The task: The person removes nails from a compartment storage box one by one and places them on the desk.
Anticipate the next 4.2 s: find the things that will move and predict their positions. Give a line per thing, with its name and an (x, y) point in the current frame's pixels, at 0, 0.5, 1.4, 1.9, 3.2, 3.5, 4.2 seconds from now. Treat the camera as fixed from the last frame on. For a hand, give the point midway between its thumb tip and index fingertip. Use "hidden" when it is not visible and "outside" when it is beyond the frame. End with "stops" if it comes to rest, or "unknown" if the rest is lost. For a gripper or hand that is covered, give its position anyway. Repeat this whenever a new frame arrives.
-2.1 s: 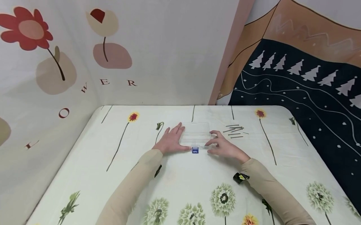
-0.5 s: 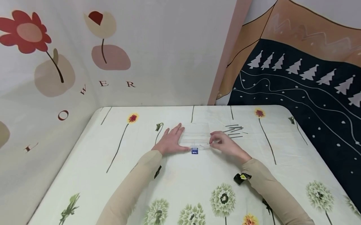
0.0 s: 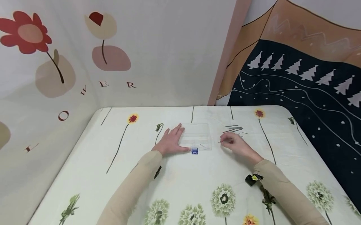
small metal nail: (221, 142) (230, 140) (243, 133) (243, 133) hidden hidden (241, 134)
right hand: (217, 143) (226, 140) (240, 134) (242, 132) (220, 138) (213, 140) (201, 146)

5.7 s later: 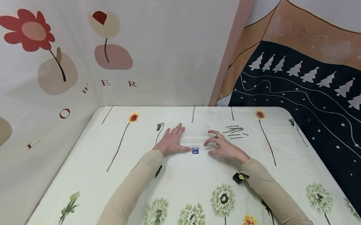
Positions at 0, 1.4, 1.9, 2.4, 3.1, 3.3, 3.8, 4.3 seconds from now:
small metal nail: hidden (211, 145) (211, 144) (217, 143) (231, 142) (236, 139) (244, 134) (246, 133)
right hand: (202, 149) (207, 147) (209, 145) (214, 143) (227, 142) (232, 139) (242, 133) (244, 132)

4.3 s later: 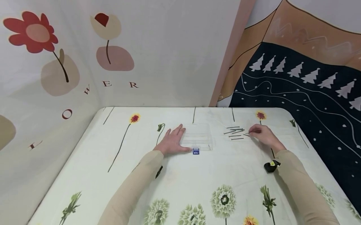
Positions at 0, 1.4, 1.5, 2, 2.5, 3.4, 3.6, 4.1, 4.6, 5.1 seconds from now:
small metal nail: (209, 147) (209, 147) (209, 147) (209, 147) (209, 147) (207, 147) (206, 147) (206, 147) (207, 146) (217, 142)
right hand: (245, 133) (219, 142) (216, 143) (206, 147) (205, 149) (202, 150) (202, 150) (202, 151) (203, 148) (214, 143)

